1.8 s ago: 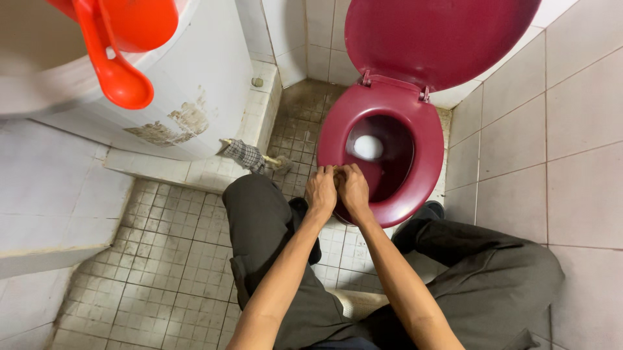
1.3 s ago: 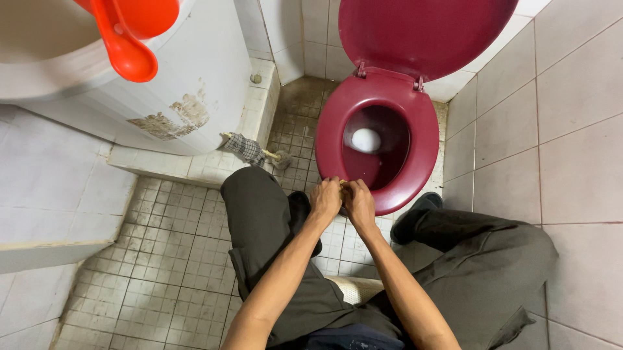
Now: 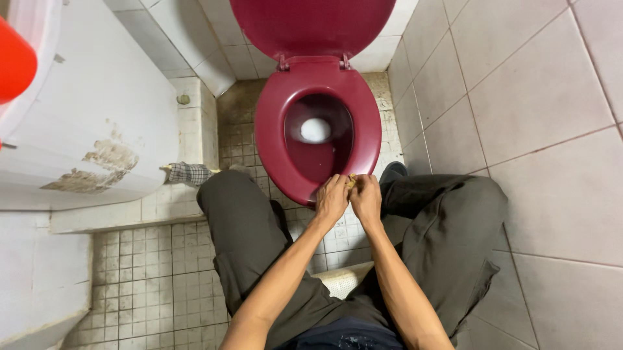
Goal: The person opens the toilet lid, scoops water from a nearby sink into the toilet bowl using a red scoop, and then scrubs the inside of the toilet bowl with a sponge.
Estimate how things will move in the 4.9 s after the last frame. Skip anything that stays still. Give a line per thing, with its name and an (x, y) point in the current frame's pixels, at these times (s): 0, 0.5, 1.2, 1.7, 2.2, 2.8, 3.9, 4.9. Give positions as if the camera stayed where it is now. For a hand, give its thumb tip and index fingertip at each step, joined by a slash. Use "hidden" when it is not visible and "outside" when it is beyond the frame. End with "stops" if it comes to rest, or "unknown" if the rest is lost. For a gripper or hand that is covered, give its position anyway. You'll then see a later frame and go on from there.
yellow sponge: (350, 183) (323, 199) (342, 192) (368, 154) (369, 160) (352, 194) (374, 138) (359, 182)
left hand: (347, 185)/(347, 183) (317, 199)/(319, 194) (335, 197)/(335, 191) (364, 153)/(363, 150) (364, 161)/(364, 158) (349, 196)/(348, 187) (370, 140)/(371, 131) (351, 191)/(355, 179)
right hand: (355, 184)/(356, 179) (324, 199)/(327, 191) (343, 194)/(344, 189) (369, 154)/(371, 150) (371, 159)/(373, 155) (358, 195)/(354, 186) (377, 140)/(378, 131) (363, 184)/(364, 174)

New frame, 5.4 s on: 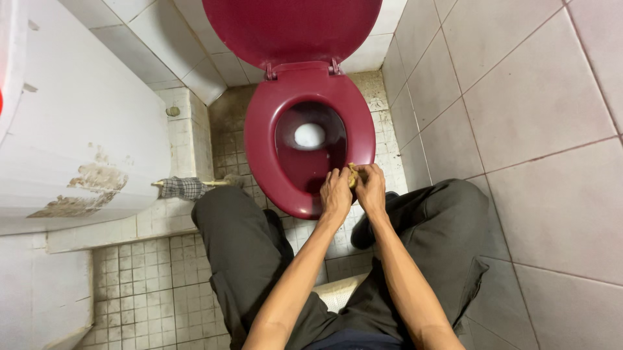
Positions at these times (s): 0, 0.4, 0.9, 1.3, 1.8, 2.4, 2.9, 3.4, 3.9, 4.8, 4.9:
yellow sponge: (352, 176) (362, 148) (360, 164) (350, 192) (353, 177) (362, 117) (362, 140) (353, 182) (306, 209) (253, 118) (262, 104)
left hand: (345, 182)/(347, 174) (357, 151)/(357, 144) (350, 173)/(353, 162) (343, 203)/(345, 193) (349, 184)/(349, 178) (357, 122)/(357, 110) (358, 145)/(358, 137) (347, 192)/(348, 183) (302, 215)/(299, 211) (248, 124)/(247, 119) (256, 110)/(256, 103)
right hand: (358, 176)/(357, 170) (366, 149)/(366, 142) (363, 164)/(363, 157) (356, 191)/(355, 182) (358, 177)/(359, 170) (366, 118)/(365, 110) (367, 143)/(366, 136) (357, 185)/(356, 179) (310, 210)/(308, 201) (260, 118)/(252, 111) (269, 104)/(261, 96)

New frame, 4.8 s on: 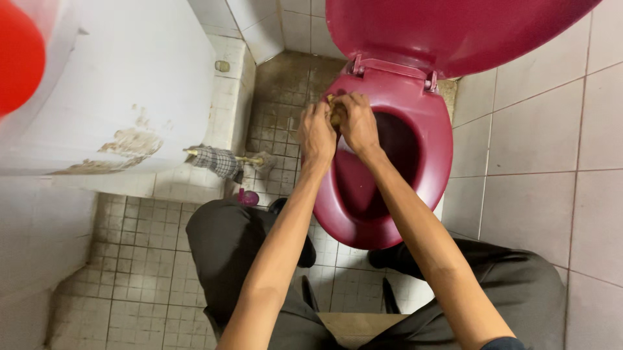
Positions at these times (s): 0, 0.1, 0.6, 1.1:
yellow sponge: (335, 111) (350, 97) (434, 131) (427, 212)
left hand: (326, 116)/(327, 109) (340, 101)/(343, 93) (426, 132)/(430, 124) (417, 225)/(422, 214)
right hand: (342, 113)/(337, 102) (358, 99)/(353, 87) (439, 140)/(439, 130) (429, 215)/(432, 214)

